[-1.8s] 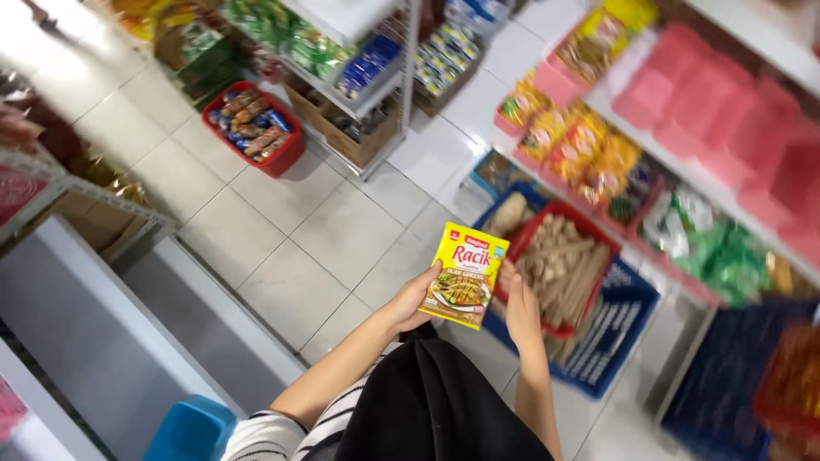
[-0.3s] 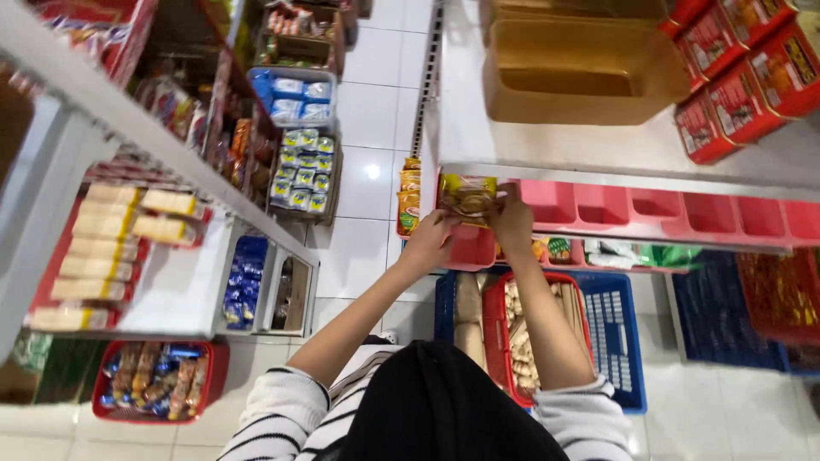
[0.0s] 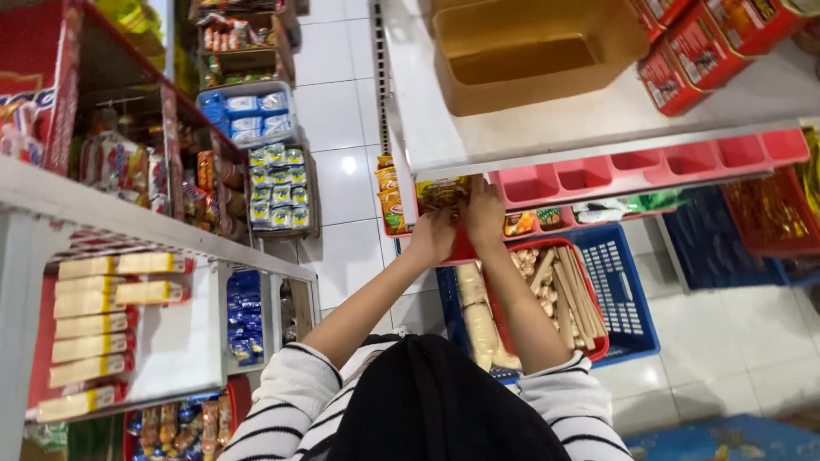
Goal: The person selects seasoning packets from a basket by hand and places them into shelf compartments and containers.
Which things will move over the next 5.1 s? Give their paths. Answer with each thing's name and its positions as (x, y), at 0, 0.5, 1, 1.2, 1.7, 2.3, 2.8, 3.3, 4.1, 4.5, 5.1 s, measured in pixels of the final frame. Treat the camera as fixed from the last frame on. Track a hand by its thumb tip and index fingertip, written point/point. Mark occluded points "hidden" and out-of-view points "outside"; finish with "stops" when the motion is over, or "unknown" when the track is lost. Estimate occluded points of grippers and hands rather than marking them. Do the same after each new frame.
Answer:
yellow Racik seasoning packet with fish picture: (443, 191) (455, 203) stops
left hand: (451, 237)/(449, 230) (488, 274)/(495, 257) outside outside outside outside outside outside outside outside outside
right hand: (461, 198)/(472, 177) (534, 293)/(545, 276) outside outside outside outside outside outside outside outside outside

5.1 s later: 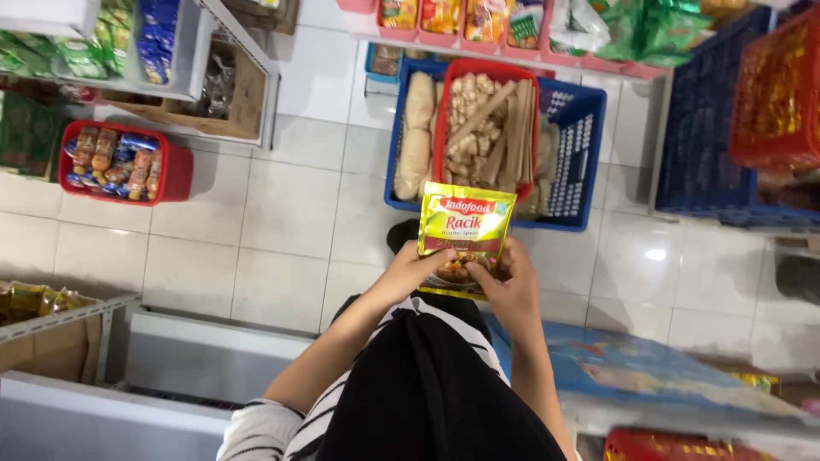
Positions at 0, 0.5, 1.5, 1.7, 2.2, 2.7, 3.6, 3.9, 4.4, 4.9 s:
yellow and brown Racik seasoning packet: (461, 239) (406, 101) outside outside outside outside outside hidden hidden hidden
left hand: (450, 253)/(460, 250) (402, 123)/(409, 118) outside outside outside outside outside outside (312, 59)/(328, 51) (352, 135)/(372, 133)
right hand: (471, 265)/(482, 240) (423, 133)/(426, 116) outside outside outside outside outside outside (376, 101)/(387, 86) (380, 179)/(395, 170)

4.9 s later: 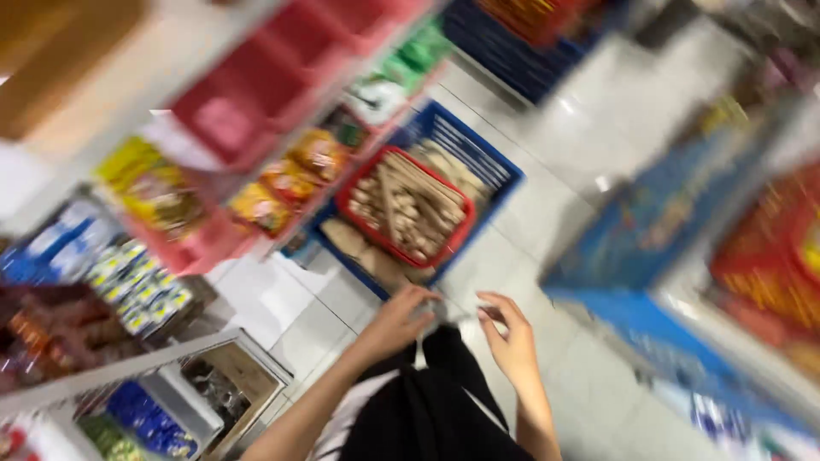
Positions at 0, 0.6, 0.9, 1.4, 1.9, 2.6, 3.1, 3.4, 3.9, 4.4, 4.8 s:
yellow and brown Racik seasoning packet: hidden outside outside outside (795, 223) outside outside outside (741, 223) (626, 260) (569, 267)
left hand: (434, 315)/(440, 297) (639, 329)/(645, 316) (732, 316)/(741, 307) outside (815, 208)/outside outside outside outside (758, 214)/(748, 210) (620, 254)/(617, 244) (545, 275)/(568, 267)
right hand: (481, 313)/(480, 295) (691, 342)/(696, 323) (790, 337)/(797, 321) outside (786, 230)/(814, 221) outside outside outside (756, 243)/(753, 229) (649, 263)/(640, 254) (606, 295)/(626, 260)

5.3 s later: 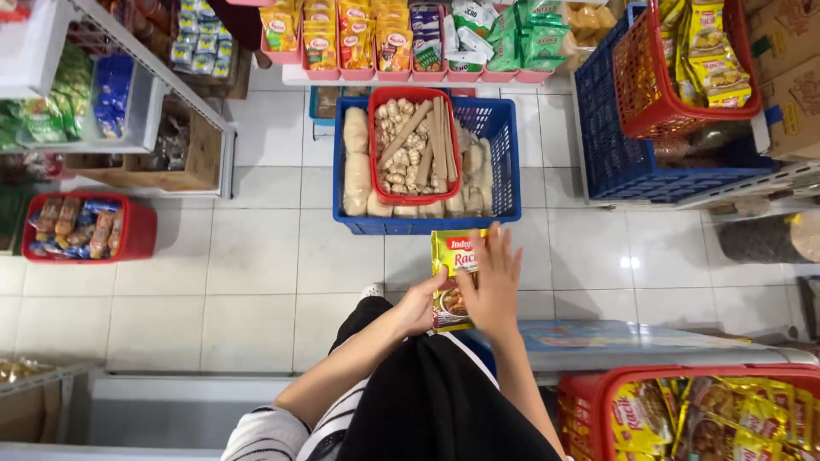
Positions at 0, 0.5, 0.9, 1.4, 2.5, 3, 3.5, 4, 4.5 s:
yellow and brown Racik seasoning packet: (459, 278) (456, 277) (424, 261) (360, 200) hidden hidden hidden hidden hidden
left hand: (440, 268)/(471, 276) (432, 274)/(461, 274) (401, 253)/(430, 256) (336, 230)/(343, 209) unknown
right hand: (458, 271)/(477, 232) (439, 302)/(444, 260) (459, 277)/(459, 245) (383, 224)/(394, 199) unknown

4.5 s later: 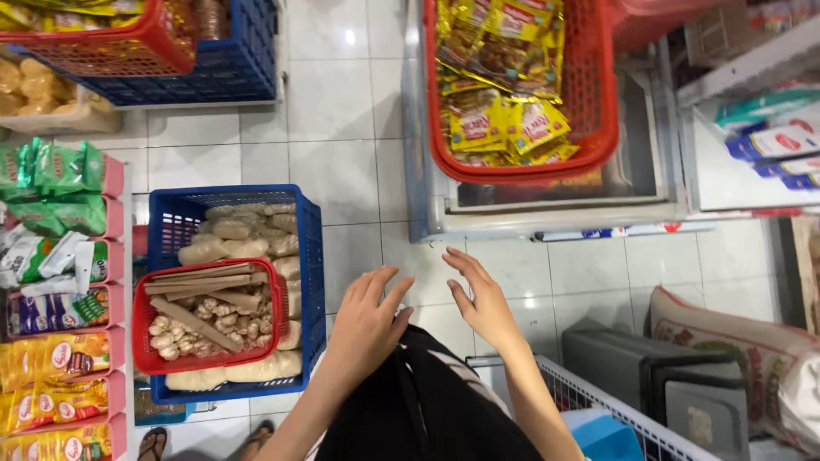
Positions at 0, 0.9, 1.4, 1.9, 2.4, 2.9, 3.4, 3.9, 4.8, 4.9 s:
yellow Racik seasoning packet with fish picture: (475, 122) (475, 122) (479, 122) (479, 120) (479, 110) (455, 138) (383, 251) (302, 420) outside outside
left hand: (407, 314)/(408, 281) (446, 154)/(456, 135) (481, 135)/(487, 128) (489, 122)/(494, 114) (452, 87)/(458, 78) (450, 152)/(464, 141) (363, 268)/(381, 236) outside/(282, 430) outside outside
right hand: (451, 283)/(445, 256) (489, 153)/(489, 132) (498, 139)/(504, 133) (494, 138)/(503, 125) (511, 130)/(512, 127) (493, 147)/(504, 115) (375, 249)/(351, 206) (299, 420)/(271, 401) outside outside

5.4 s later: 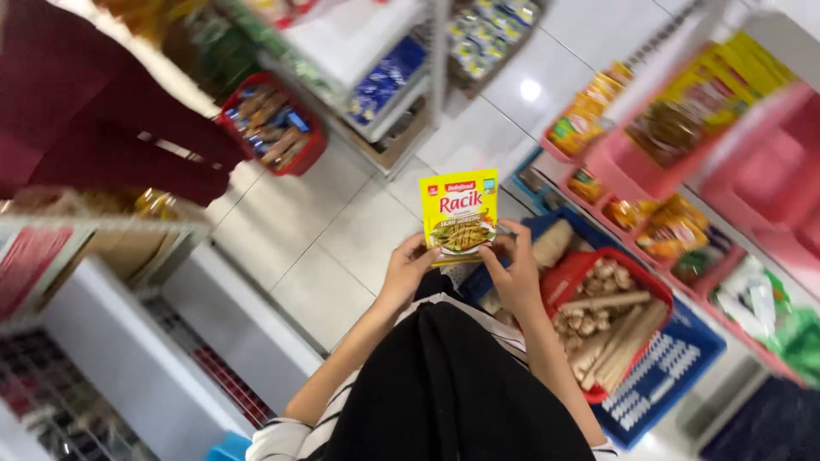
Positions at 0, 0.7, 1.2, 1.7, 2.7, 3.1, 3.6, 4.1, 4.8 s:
yellow Racik seasoning packet with fish picture: (460, 216) (595, 65) (571, 92) (582, 82) (603, 65) (603, 65) hidden hidden hidden
left hand: (438, 250)/(442, 238) (532, 63)/(551, 49) (536, 98)/(531, 96) (538, 97)/(534, 91) (530, 199)/(550, 202) (431, 394)/(444, 409) outside outside outside
right hand: (484, 250)/(502, 224) (586, 84)/(601, 74) (576, 86)/(590, 65) (573, 92)/(575, 97) (474, 283)/(493, 283) (402, 421)/(420, 430) outside outside outside

